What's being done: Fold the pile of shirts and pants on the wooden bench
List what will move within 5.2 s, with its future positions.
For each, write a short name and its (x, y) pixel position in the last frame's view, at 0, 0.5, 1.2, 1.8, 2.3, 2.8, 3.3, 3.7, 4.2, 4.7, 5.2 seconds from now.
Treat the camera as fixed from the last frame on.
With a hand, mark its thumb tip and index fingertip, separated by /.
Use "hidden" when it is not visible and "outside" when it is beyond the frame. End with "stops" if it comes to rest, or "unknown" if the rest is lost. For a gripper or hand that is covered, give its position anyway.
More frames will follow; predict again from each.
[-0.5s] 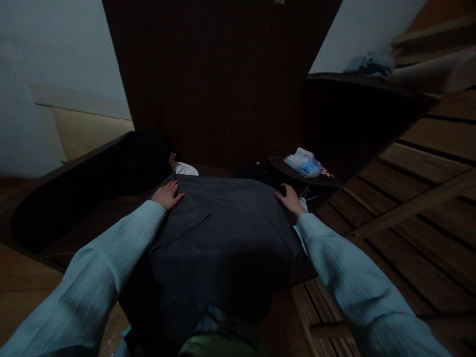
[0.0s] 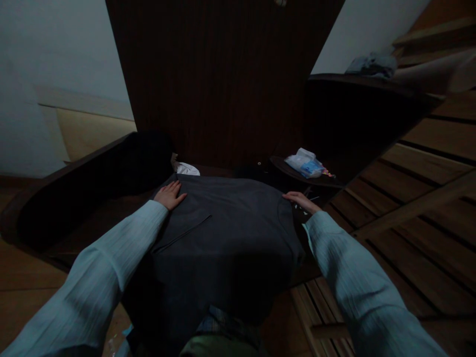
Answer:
right hand: (281, 197)/(285, 201) (297, 202)/(298, 205) (292, 200)/(303, 207) (275, 191)/(273, 189) (248, 205)/(244, 201) (237, 207)/(233, 207) (276, 191)/(275, 191) (270, 193)/(272, 194) (283, 232)/(283, 234) (260, 230)/(257, 217) (246, 227)/(240, 219)

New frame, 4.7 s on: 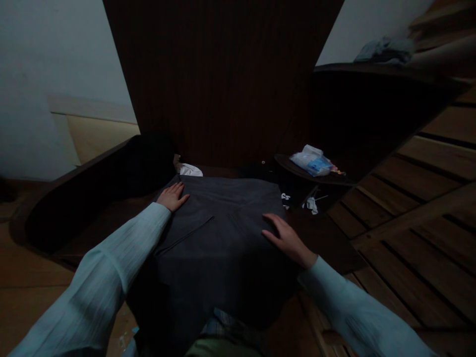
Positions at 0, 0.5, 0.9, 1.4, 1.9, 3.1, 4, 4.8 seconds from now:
dark gray shirt: (219, 246) (219, 247) (220, 245) (219, 248) (220, 248) (225, 249) stops
left hand: (188, 195)/(184, 186) (185, 193)/(184, 186) (168, 188)/(165, 188) (154, 207)/(146, 208) (168, 203)/(167, 197) (139, 277)/(133, 280) (204, 302)/(203, 288) (164, 322)/(171, 319)
right hand: (264, 232)/(262, 218) (250, 229)/(244, 220) (204, 211)/(212, 214) (202, 213)/(198, 213) (199, 216)/(199, 217) (203, 204)/(209, 212) (206, 202)/(203, 188) (207, 195)/(205, 188)

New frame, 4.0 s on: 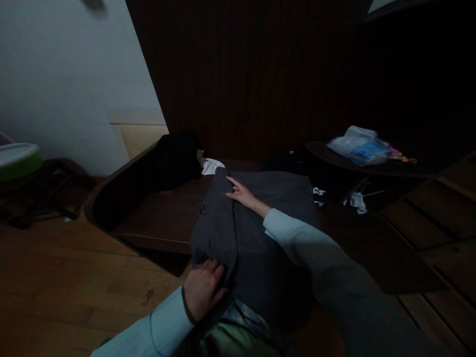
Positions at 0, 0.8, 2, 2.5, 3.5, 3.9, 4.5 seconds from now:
left hand: (223, 289)/(224, 276) (187, 298)/(193, 298) (206, 237)/(209, 217) (223, 205)/(223, 203) (219, 189)/(216, 186) (224, 191)/(222, 181) (226, 192)/(220, 181)
right hand: (227, 195)/(224, 181) (228, 188)/(226, 181) (231, 186)/(232, 177) (231, 186)/(230, 177) (221, 189)/(219, 181) (237, 185)/(237, 172) (291, 183)/(296, 185)

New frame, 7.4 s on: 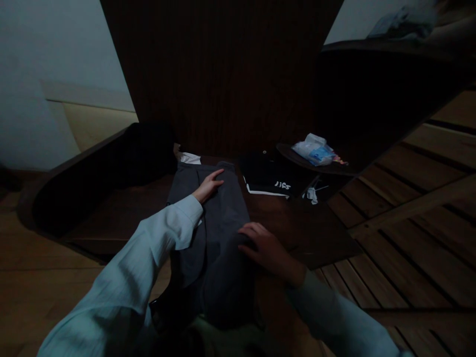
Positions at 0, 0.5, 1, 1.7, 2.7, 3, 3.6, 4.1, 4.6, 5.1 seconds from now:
left hand: (224, 183)/(225, 170) (222, 185)/(224, 172) (222, 185)/(222, 169) (217, 187)/(211, 185) (206, 185)/(202, 190) (209, 183)/(205, 187) (211, 189)/(207, 193) (216, 183)/(214, 187) (213, 189)/(209, 193) (210, 188)/(209, 191)
right hand: (241, 248)/(237, 235) (250, 251)/(252, 251) (250, 241)/(251, 245) (222, 186)/(219, 184) (214, 190)/(217, 191) (215, 190)/(217, 191) (215, 183)/(215, 186) (217, 189)/(215, 190) (214, 185)/(214, 189) (213, 187)/(213, 190)

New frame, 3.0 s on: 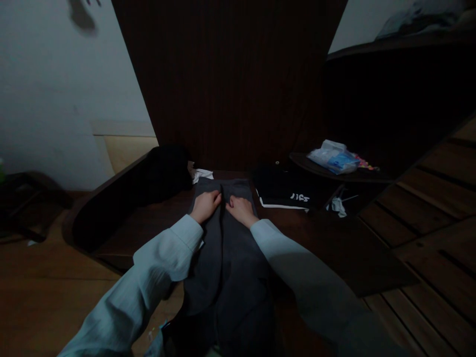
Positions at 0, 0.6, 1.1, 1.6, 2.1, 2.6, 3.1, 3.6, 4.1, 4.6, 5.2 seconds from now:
dark gray shirt: (226, 254) (226, 256) (227, 253) (227, 255) (226, 256) (224, 254) (225, 246) (228, 222) (227, 222) (224, 224) (228, 217)
left hand: (221, 197)/(218, 202) (223, 203)/(220, 206) (228, 196)/(226, 201) (225, 202)/(222, 207) (223, 202)/(222, 204) (222, 252)/(223, 233) (223, 224)/(224, 212) (225, 195)/(226, 188) (223, 191)/(220, 189) (215, 236)/(217, 222) (222, 202)/(223, 194)
right hand: (227, 204)/(230, 205) (227, 197)/(228, 200) (230, 203)/(227, 203) (227, 199)/(227, 202) (225, 201)/(226, 204) (236, 244)/(233, 229) (235, 223)/(234, 211) (234, 194)/(234, 188) (242, 195)/(237, 194) (234, 241)/(235, 221) (234, 205)/(236, 194)

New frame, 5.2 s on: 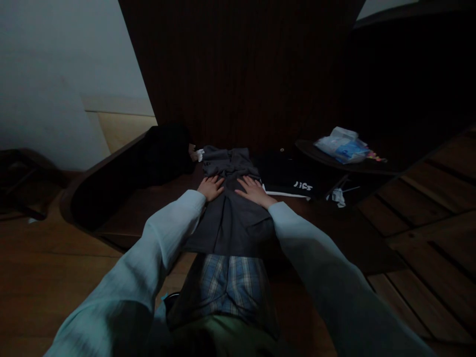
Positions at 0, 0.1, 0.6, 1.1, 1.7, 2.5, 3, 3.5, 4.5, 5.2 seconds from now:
left hand: (223, 188)/(225, 180) (223, 185)/(224, 178) (214, 199)/(216, 193) (210, 205)/(212, 197) (192, 261)/(206, 234) (190, 221)/(198, 207) (216, 262)/(226, 237) (203, 261)/(212, 239) (219, 267)/(229, 249) (243, 252)/(247, 250)
right hand: (235, 191)/(238, 180) (236, 188)/(238, 179) (262, 224)/(260, 208) (300, 257)/(291, 249) (275, 253)/(263, 241) (205, 232)/(199, 232) (226, 190)/(225, 185) (227, 194)/(226, 188) (230, 192)/(228, 183) (236, 185)/(243, 185)

